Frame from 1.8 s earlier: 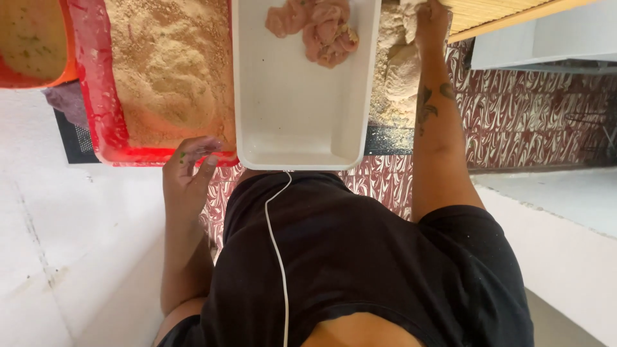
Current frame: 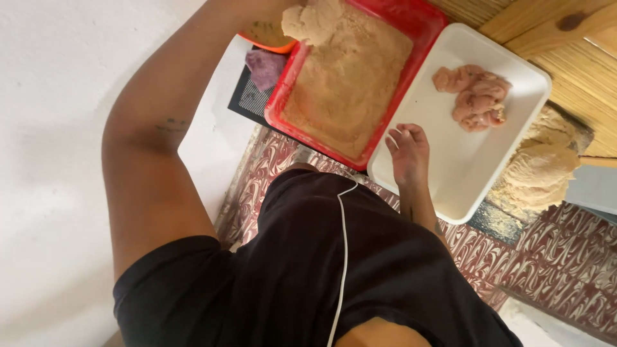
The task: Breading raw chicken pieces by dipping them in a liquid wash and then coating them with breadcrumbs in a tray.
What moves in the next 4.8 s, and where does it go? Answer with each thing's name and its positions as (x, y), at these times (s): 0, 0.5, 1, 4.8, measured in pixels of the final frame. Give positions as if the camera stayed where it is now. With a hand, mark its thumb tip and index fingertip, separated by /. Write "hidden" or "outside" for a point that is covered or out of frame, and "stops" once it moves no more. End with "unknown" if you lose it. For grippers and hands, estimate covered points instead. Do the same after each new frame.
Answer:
right hand: (406, 131)/(407, 126) (397, 148)/(399, 147) (391, 148)/(393, 147) (381, 170)/(384, 171)

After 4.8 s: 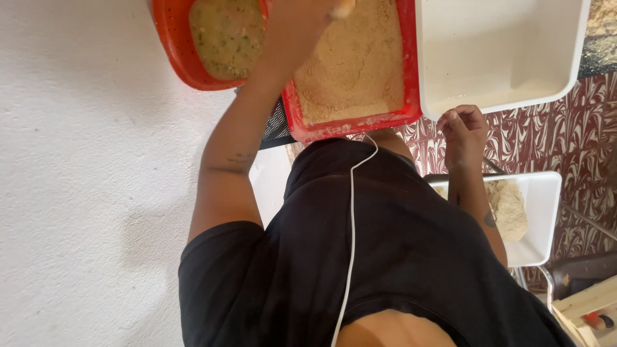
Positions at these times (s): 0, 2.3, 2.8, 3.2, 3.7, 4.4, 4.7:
left hand: (321, 11)/(321, 12) (278, 121)/(295, 109) (267, 128)/(286, 116) (291, 124)/(297, 107) (300, 118)/(302, 101) (314, 111)/(304, 96) (314, 110)/(305, 97)
right hand: (448, 113)/(453, 114) (325, 43)/(312, 40) (317, 58)/(321, 21) (321, 50)/(321, 18) (304, 79)/(311, 41) (312, 63)/(324, 20) (319, 47)/(332, 9)

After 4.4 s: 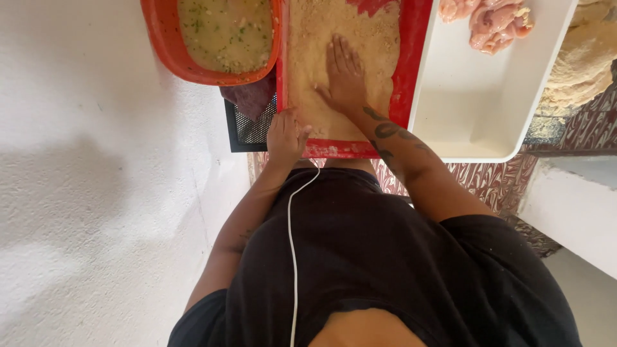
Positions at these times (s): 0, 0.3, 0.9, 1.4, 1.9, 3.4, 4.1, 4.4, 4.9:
right hand: (311, 80)/(331, 41) (323, 67)/(344, 34) (305, 102)/(318, 57) (335, 71)/(355, 44) (337, 75)/(344, 61) (315, 119)/(305, 98) (307, 71)/(319, 40) (344, 42)/(369, 11) (338, 52)/(358, 17)

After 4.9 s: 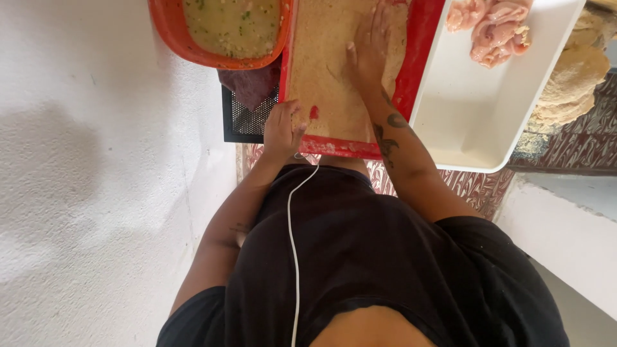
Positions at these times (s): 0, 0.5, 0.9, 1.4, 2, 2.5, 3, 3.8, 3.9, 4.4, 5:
flour-coated chicken cutlet: hidden hidden hidden hidden hidden hidden hidden (352, 33) (351, 33) (351, 34) (348, 51)
right hand: (349, 41)/(372, 7) (313, 69)/(330, 27) (308, 73)/(326, 30) (329, 54)/(360, 15) (306, 56)/(331, 20) (322, 48)/(353, 14) (302, 53)/(330, 10) (346, 31)/(363, 22) (341, 32)/(362, 29) (350, 29)/(356, 10) (346, 56)/(352, 57)

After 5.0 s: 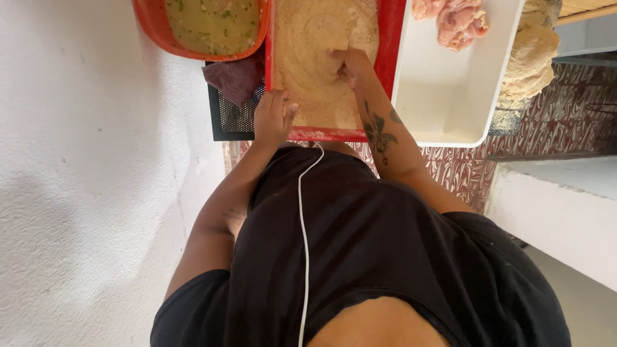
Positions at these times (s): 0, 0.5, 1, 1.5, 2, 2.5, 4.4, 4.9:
flour-coated chicken cutlet: (329, 43) (332, 40) (365, 23) (335, 48) (332, 46) (378, 6) hidden (362, 250)
left hand: (294, 107)/(291, 94) (294, 106)/(291, 95) (293, 105)/(290, 96) (291, 106)/(289, 95) (291, 104)/(289, 93) (302, 103)/(294, 87) (438, 195)/(445, 173) (424, 209)/(424, 188)
right hand: (327, 47)/(333, 50) (347, 45)/(344, 47) (357, 34)/(371, 43) (353, 30)/(356, 28) (343, 30)/(354, 42) (385, 15)/outside unknown

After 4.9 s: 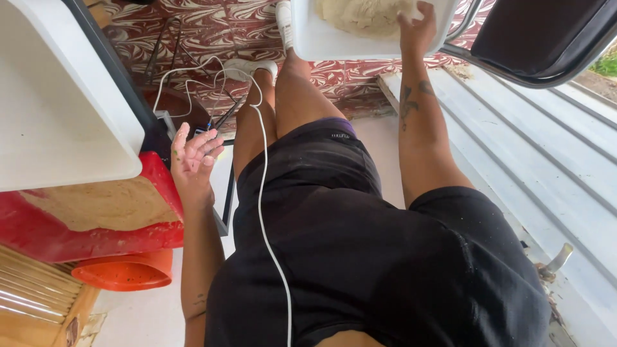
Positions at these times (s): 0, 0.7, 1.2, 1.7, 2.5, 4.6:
flour-coated chicken cutlet: (388, 13) (341, 8) (341, 8) hidden hidden hidden
flour-coated chicken cutlet: outside outside outside outside outside (112, 302)
left hand: (209, 156)/(185, 128) (207, 163)/(196, 142) (148, 228)/(126, 209) (126, 285)/(122, 265) (113, 254)/(118, 244) (224, 300)/(220, 292)
right hand: (400, 13)/(413, 5) (362, 4)/outside outside outside outside (110, 302)/(111, 295)

